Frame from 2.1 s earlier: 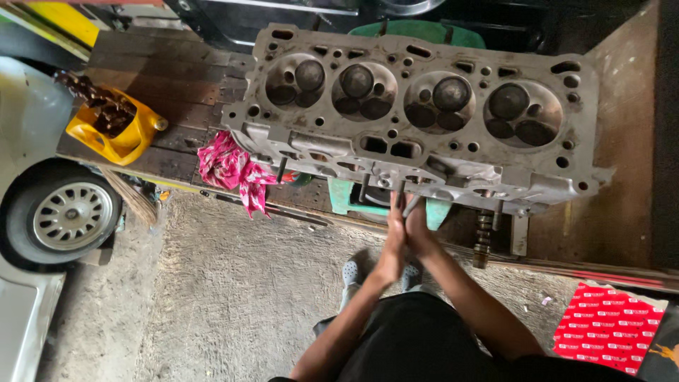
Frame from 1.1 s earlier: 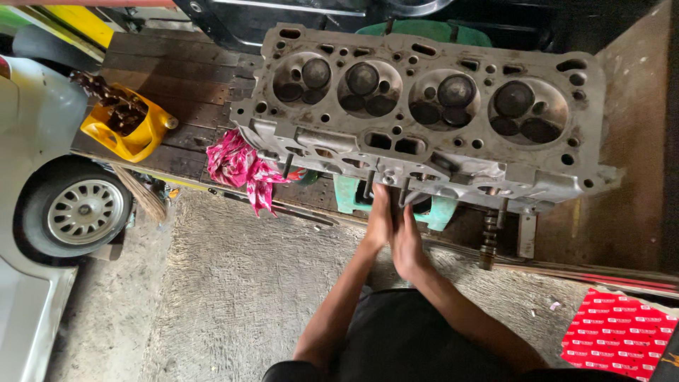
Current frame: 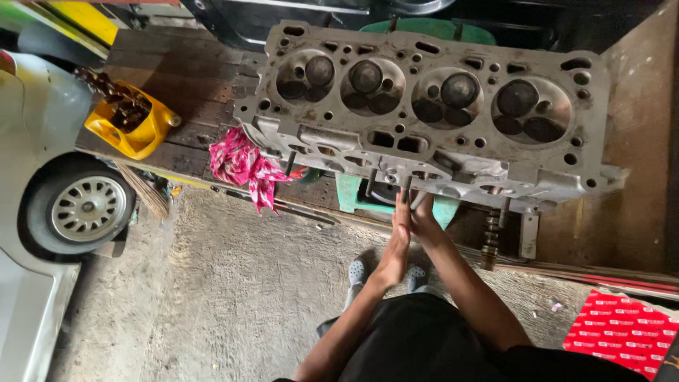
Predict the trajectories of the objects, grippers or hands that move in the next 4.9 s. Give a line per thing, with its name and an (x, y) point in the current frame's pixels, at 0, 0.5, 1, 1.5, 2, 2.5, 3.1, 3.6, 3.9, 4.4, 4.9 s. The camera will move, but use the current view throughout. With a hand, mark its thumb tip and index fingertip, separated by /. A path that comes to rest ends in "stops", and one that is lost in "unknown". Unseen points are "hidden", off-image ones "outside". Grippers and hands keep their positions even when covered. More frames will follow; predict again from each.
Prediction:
gray rubber hose: (417, 201) (415, 204) (416, 205) (420, 203) (412, 202) (398, 214) (408, 203) (399, 226) (394, 221) (417, 202) (418, 201)
left hand: (394, 222)/(397, 190) (392, 215)/(397, 189) (399, 224)/(402, 195) (404, 221)/(406, 196) (391, 225)/(397, 189) (381, 201)/(389, 175) (387, 218)/(394, 184) (380, 210)/(384, 178) (378, 202)/(381, 174) (388, 210)/(383, 179) (405, 221)/(408, 207)
right hand: (405, 198)/(408, 175) (414, 196)/(400, 184) (417, 191)/(409, 202) (428, 202)/(407, 198) (412, 219)/(411, 189) (417, 224)/(400, 204) (426, 211)/(399, 195) (412, 223)/(391, 207) (408, 227)/(397, 215) (433, 212)/(413, 194) (433, 210)/(414, 187)

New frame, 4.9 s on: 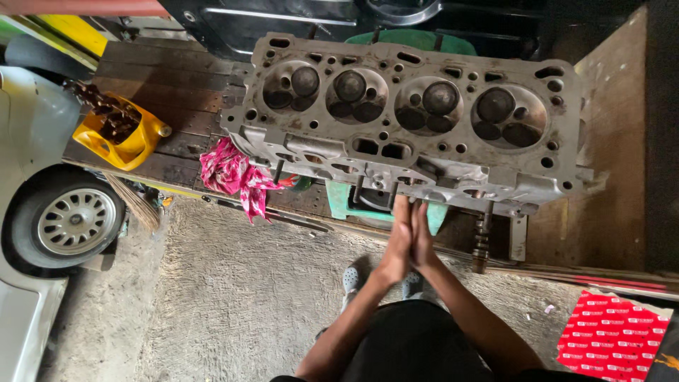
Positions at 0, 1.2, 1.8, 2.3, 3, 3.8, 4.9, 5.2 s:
round metal engine valve: (440, 98) (437, 91) (443, 98) (440, 97) (454, 93) (444, 98) stops
gray rubber hose: (412, 204) (391, 213) (409, 206) (405, 204) (411, 203) (412, 204) (411, 205) (411, 209)
left hand: (399, 224)/(402, 210) (371, 207)/(383, 179) (393, 224)/(398, 190) (386, 237)/(393, 199) (392, 222)/(399, 189) (391, 231)/(396, 194) (390, 226)/(397, 191) (395, 231)/(396, 199)
right hand: (425, 212)/(407, 190) (411, 214)/(397, 196) (421, 202)/(410, 187) (417, 205)/(401, 193) (424, 208)/(409, 192) (425, 203)/(397, 197) (422, 210)/(405, 194) (419, 222)/(410, 197)

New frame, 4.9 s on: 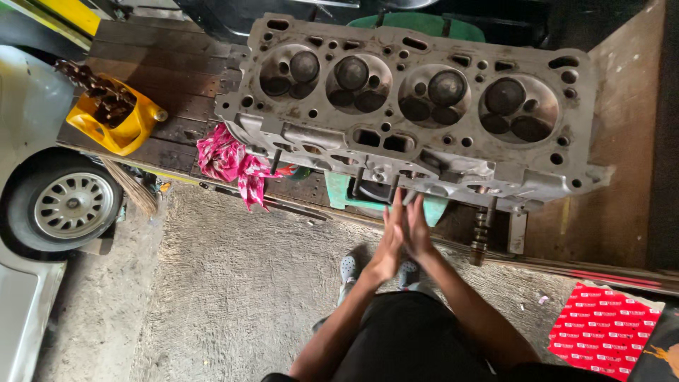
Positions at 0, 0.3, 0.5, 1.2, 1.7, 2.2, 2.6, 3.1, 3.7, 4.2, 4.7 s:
gray rubber hose: (408, 198) (408, 202) (403, 200) (405, 196) (405, 200) (407, 196) (404, 196) (397, 208) (403, 197) (396, 202) (390, 208)
left hand: (387, 220)/(395, 184) (391, 226)/(393, 192) (385, 199)/(402, 185) (380, 221)/(391, 192) (378, 216)/(393, 190) (383, 217)/(391, 190) (390, 186)/(411, 183) (376, 197)/(391, 179) (376, 230)/(388, 197) (369, 216)/(383, 184) (368, 201)/(382, 174)
right hand: (419, 203)/(402, 186) (416, 216)/(407, 190) (413, 233)/(408, 202) (407, 195)/(393, 186) (405, 205)/(394, 201) (410, 195)/(402, 182) (415, 233)/(406, 210) (407, 226)/(402, 198) (412, 205)/(402, 189) (407, 216)/(396, 191) (404, 234)/(399, 203)

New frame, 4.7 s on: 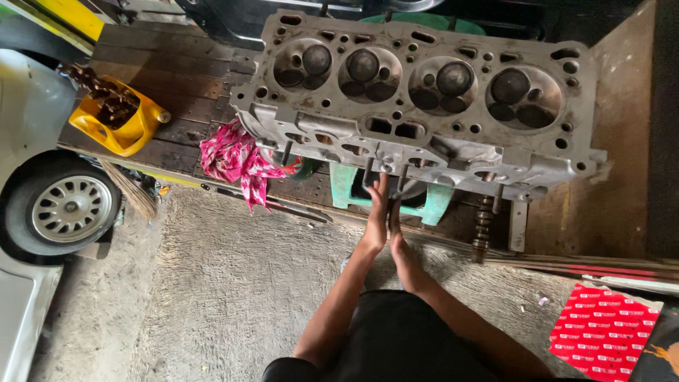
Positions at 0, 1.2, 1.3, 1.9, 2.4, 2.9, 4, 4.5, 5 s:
gray rubber hose: (393, 202) (394, 204) (407, 195) (395, 202) (392, 202) (407, 195) (385, 209) (394, 203) (413, 196)
left hand: (372, 193)/(384, 170) (373, 198)/(388, 176) (380, 214)/(395, 184) (369, 199)/(387, 180) (370, 191)/(388, 173) (375, 204)/(391, 181) (364, 203)/(380, 177) (368, 206)/(386, 179) (400, 195)/(402, 182)
right hand: (406, 227)/(401, 198) (410, 227)/(406, 203) (416, 215)/(412, 197) (407, 217)/(405, 195) (406, 223)/(401, 201) (412, 209)/(407, 196) (407, 222)/(392, 203) (408, 216)/(399, 194) (420, 217)/(402, 197)

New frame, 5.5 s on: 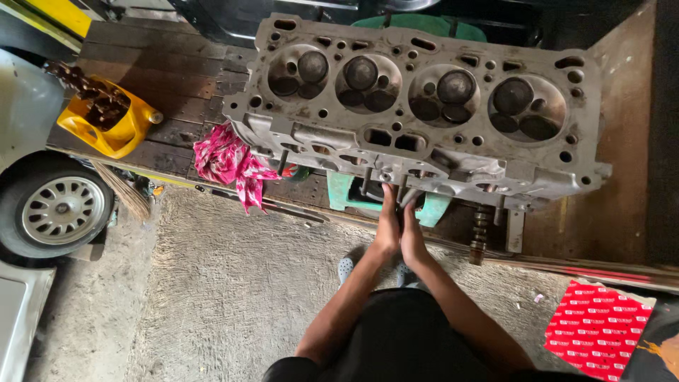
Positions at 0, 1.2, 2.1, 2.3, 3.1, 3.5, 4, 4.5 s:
left hand: (386, 191)/(403, 179) (387, 199)/(396, 185) (383, 191)/(398, 179) (389, 199)/(401, 187) (387, 192)/(401, 184) (388, 188)/(396, 175) (398, 178)/(416, 175) (395, 177)/(406, 172)
right hand: (415, 204)/(407, 196) (403, 191)/(395, 181) (406, 198)/(395, 200) (405, 194)/(402, 182) (404, 189)/(397, 179) (408, 192)/(396, 186) (421, 207)/(407, 199) (413, 202)/(404, 197)

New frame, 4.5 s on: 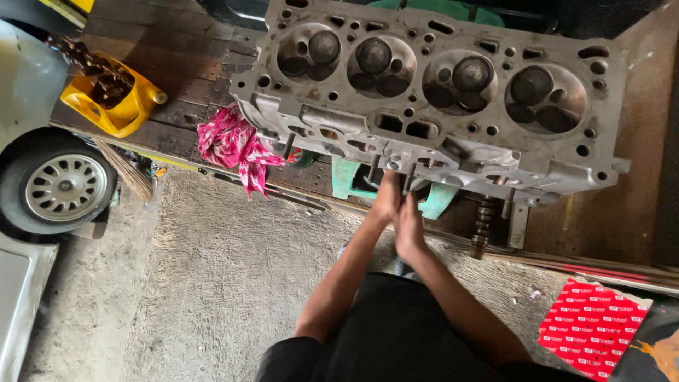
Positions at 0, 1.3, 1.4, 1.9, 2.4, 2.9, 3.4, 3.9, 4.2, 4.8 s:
left hand: (396, 166)/(408, 161) (384, 160)/(403, 153) (387, 185)/(400, 174) (392, 192)/(402, 179) (392, 192)/(399, 176) (386, 176)/(397, 166) (393, 167)/(400, 161) (389, 165)/(403, 161) (394, 195)/(396, 178) (403, 185)/(406, 168)
right hand: (414, 192)/(405, 186) (409, 204)/(398, 194) (405, 188)/(399, 177) (397, 190)/(402, 169) (403, 185)/(400, 171) (403, 192)/(395, 182) (412, 195)/(391, 187) (413, 192)/(396, 185) (423, 172)/(404, 167) (421, 174)/(404, 165)

